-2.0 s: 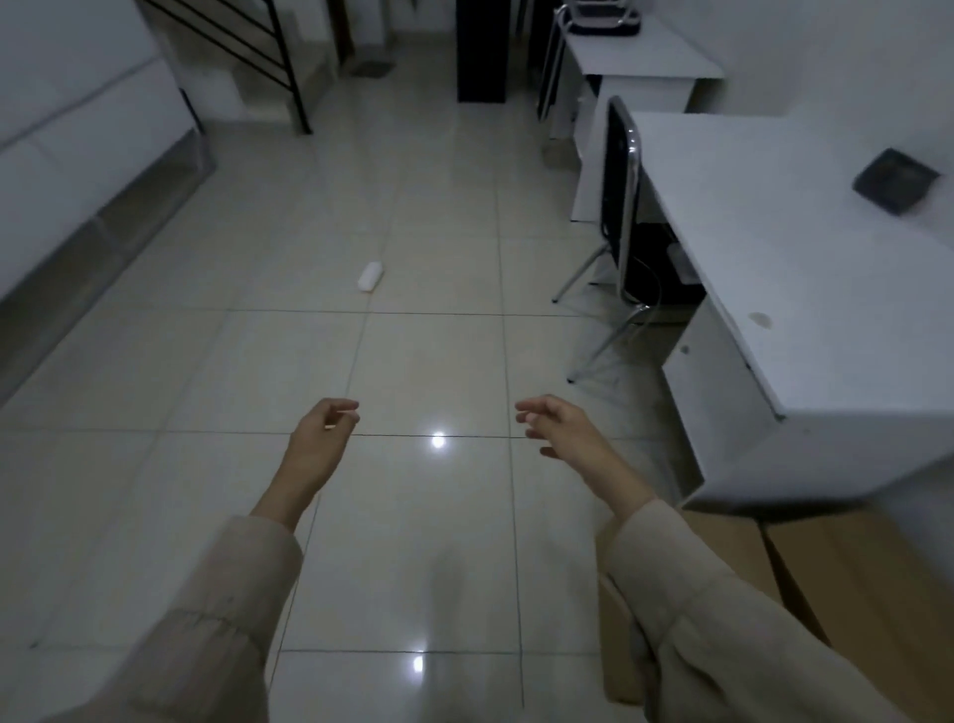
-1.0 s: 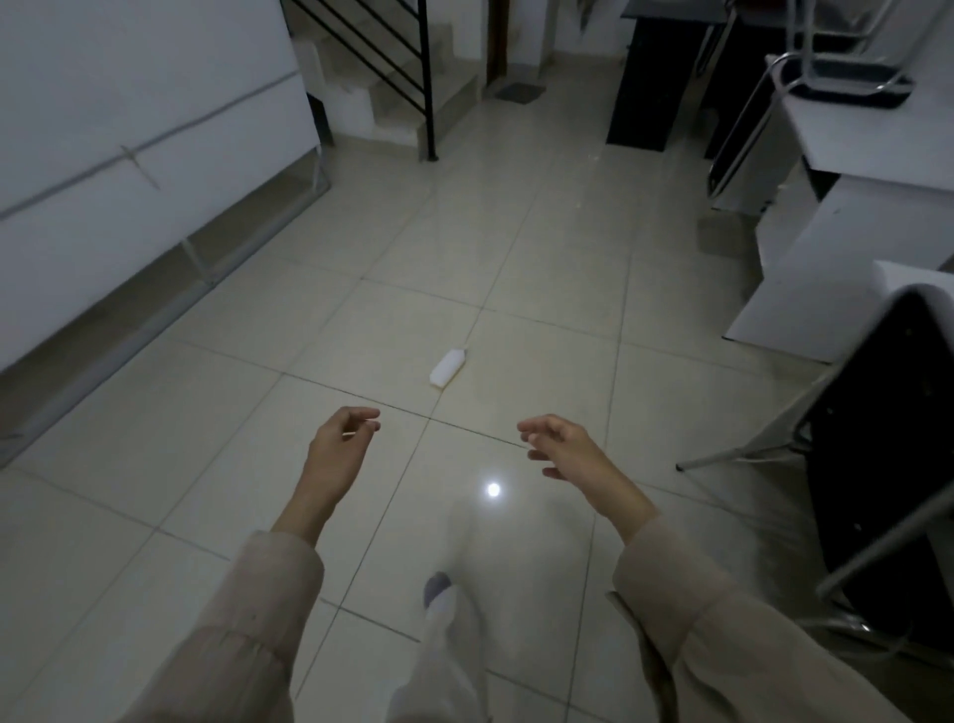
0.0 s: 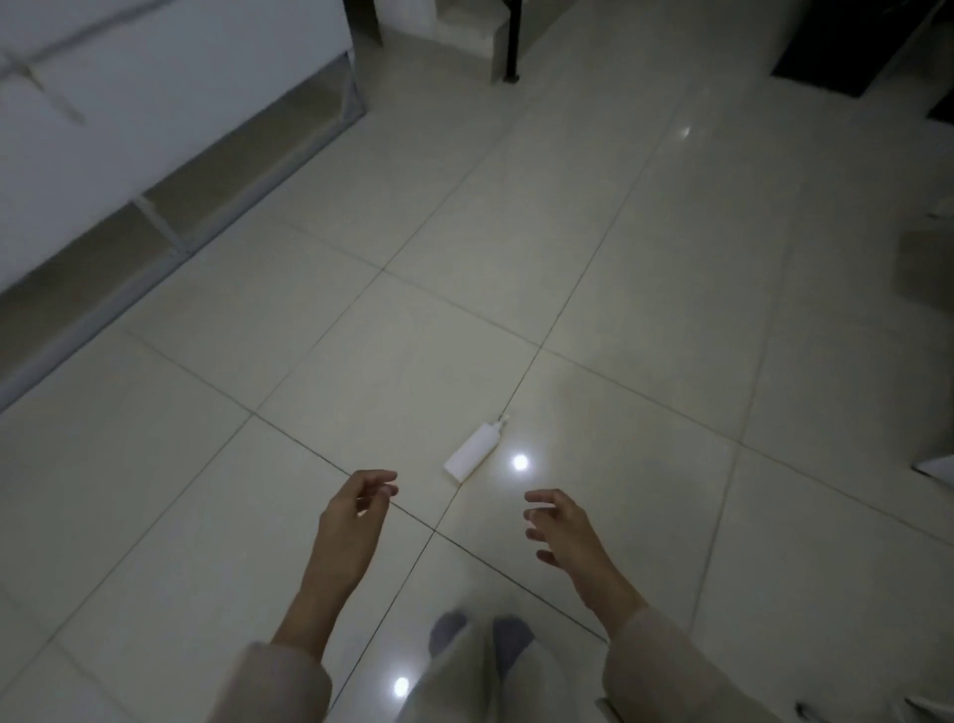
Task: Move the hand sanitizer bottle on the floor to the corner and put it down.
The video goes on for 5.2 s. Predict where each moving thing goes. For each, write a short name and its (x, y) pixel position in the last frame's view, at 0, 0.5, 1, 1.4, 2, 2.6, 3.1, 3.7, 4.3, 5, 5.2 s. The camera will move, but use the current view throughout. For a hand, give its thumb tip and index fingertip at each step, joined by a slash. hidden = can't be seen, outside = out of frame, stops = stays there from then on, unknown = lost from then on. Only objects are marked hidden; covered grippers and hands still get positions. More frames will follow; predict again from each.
white pump bottle with orange liquid: (474, 450) (474, 450) (466, 449) (437, 439) (528, 516) hidden hidden hidden hidden hidden hidden
left hand: (388, 487)/(403, 476) (405, 479)/(412, 473) (398, 479)/(405, 472) (402, 438)/(400, 432) (571, 421)/(535, 380) unknown
right hand: (529, 513)/(519, 499) (463, 471)/(474, 454) (448, 459)/(468, 442) (448, 460)/(454, 423) (535, 555)/(587, 445) unknown

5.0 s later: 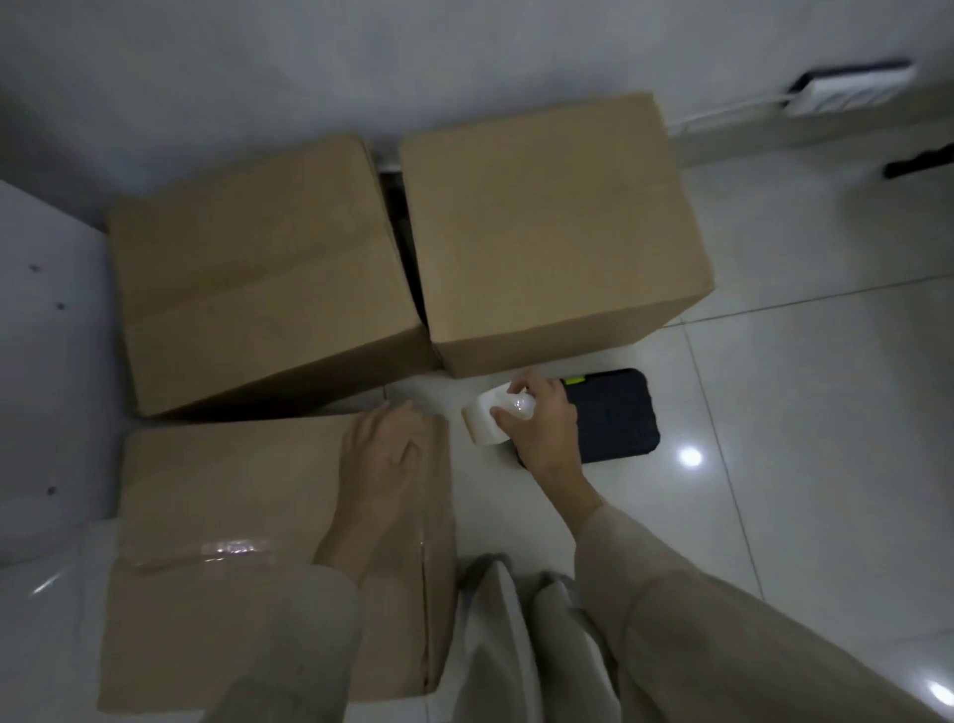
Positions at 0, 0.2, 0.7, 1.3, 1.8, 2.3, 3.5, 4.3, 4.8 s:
white pump bottle with orange liquid: (496, 414) (480, 409) stops
left hand: (423, 429)/(406, 403) (430, 423)/(415, 385) (425, 423)/(419, 395) (549, 398)/(557, 377) unknown
right hand: (493, 409)/(508, 395) (476, 405)/(486, 391) (480, 410)/(475, 387) (683, 441)/(666, 407) unknown

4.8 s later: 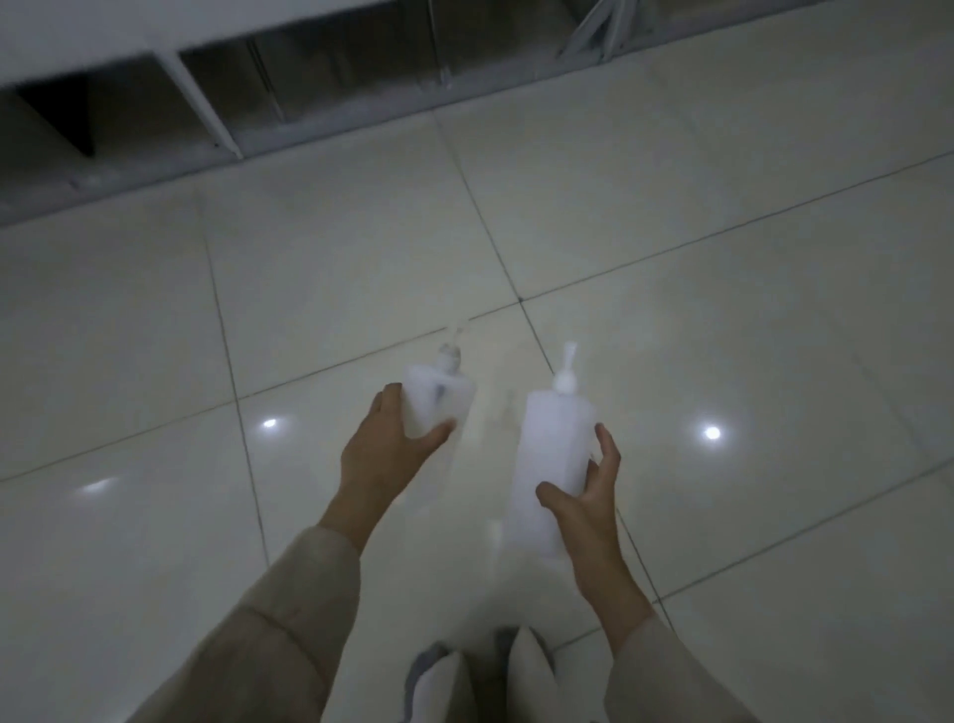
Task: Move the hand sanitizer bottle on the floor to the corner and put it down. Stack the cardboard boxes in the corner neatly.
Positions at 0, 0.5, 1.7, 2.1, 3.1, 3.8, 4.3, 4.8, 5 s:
translucent pump bottle with dark mark: (429, 428) hidden hidden hidden outside outside outside stops
white pump bottle: (550, 470) hidden hidden hidden outside outside outside stops

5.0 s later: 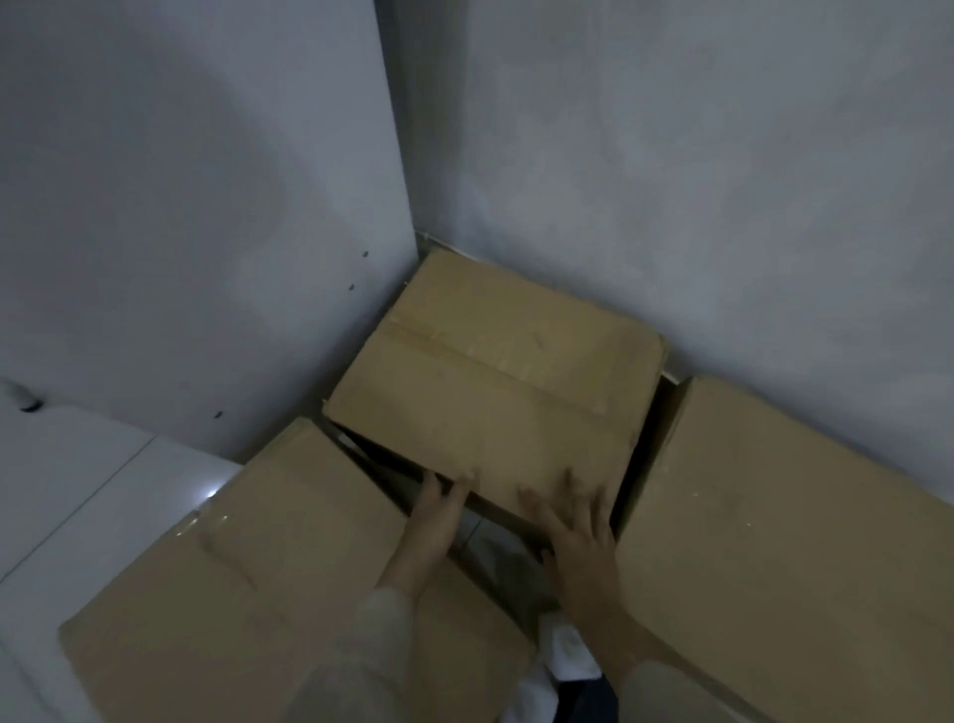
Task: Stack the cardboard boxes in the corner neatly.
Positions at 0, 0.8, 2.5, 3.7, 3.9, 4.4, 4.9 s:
cardboard box with shiny tape: (283, 596) (322, 637) (529, 341) (524, 264) (515, 254) (468, 241) (468, 241)
cardboard box with brown tape seam: (499, 385) (484, 468) stops
left hand: (479, 466)/(452, 456) (266, 671)/(215, 691) (509, 497)/(509, 375) (437, 314)/(512, 201) (490, 323)/(551, 244) (866, 568)/outside (837, 613)/(814, 558)
right hand: (547, 538)/(540, 472) (472, 601)/(470, 559) (723, 456)/(732, 411) (776, 313)/(750, 322) (761, 372)/(737, 368) (900, 642)/(849, 606) outside

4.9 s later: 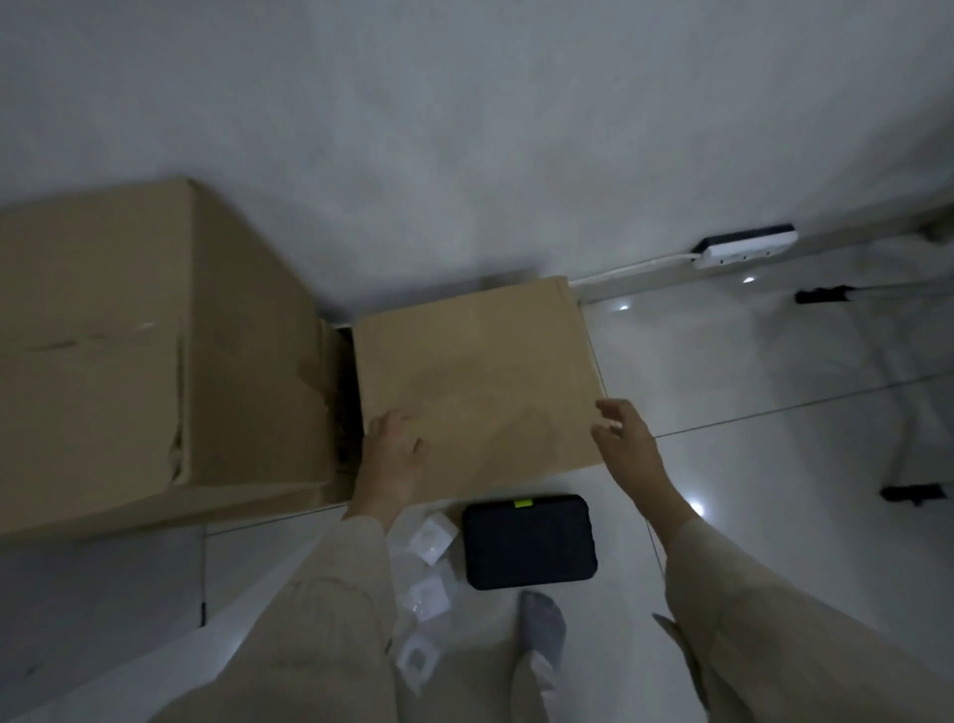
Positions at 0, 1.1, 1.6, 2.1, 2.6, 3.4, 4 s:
plain cardboard box: (477, 388) (511, 348) (523, 110) outside outside outside outside
left hand: (419, 440)/(410, 415) (393, 400)/(340, 368) outside unknown
right hand: (595, 428)/(595, 406) (663, 374)/(668, 344) outside unknown

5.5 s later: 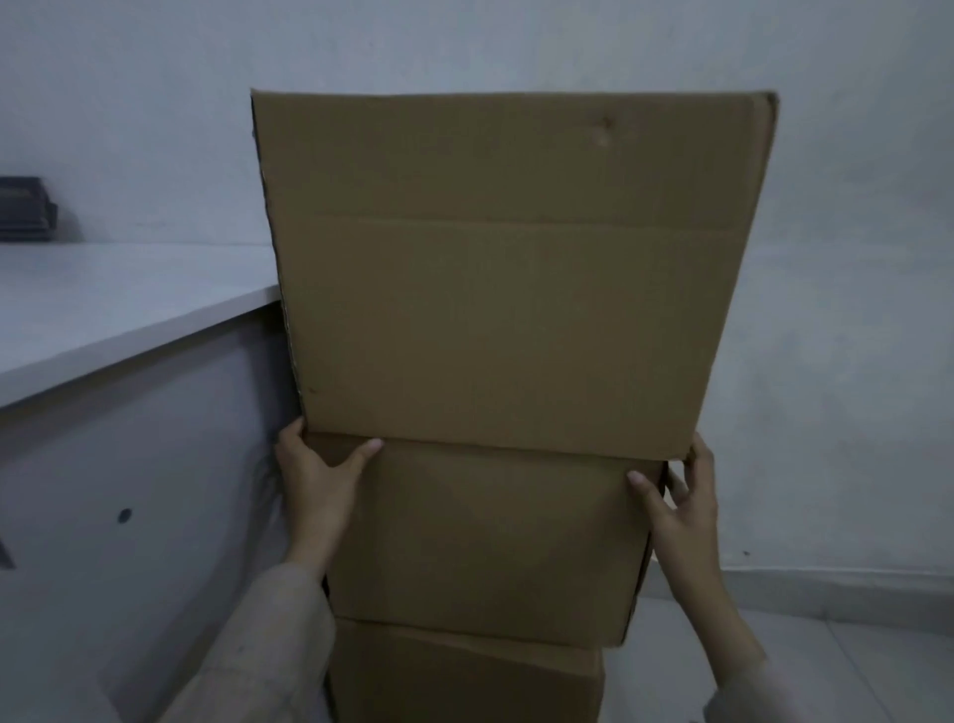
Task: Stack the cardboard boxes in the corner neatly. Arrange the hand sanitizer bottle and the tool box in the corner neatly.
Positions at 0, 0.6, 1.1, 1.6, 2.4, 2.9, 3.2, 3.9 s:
white pump bottle with orange liquid: outside outside outside outside outside outside outside (615, 662)
cardboard box with shiny tape: (489, 540) (474, 529) (470, 489) stops
cardboard box with brown tape seam: (465, 678) (465, 678) (457, 702) (469, 690) stops
left hand: (373, 439)/(306, 415) (362, 450)/(289, 433) (381, 618)/(335, 590) (403, 630)/(341, 595) outside outside outside/(648, 677) outside/(633, 707)
right hand: (629, 472)/(665, 421) (589, 472)/(651, 431) (540, 690)/(605, 613) (573, 661)/(601, 641) outside outside outside/(675, 708) outside/(634, 694)

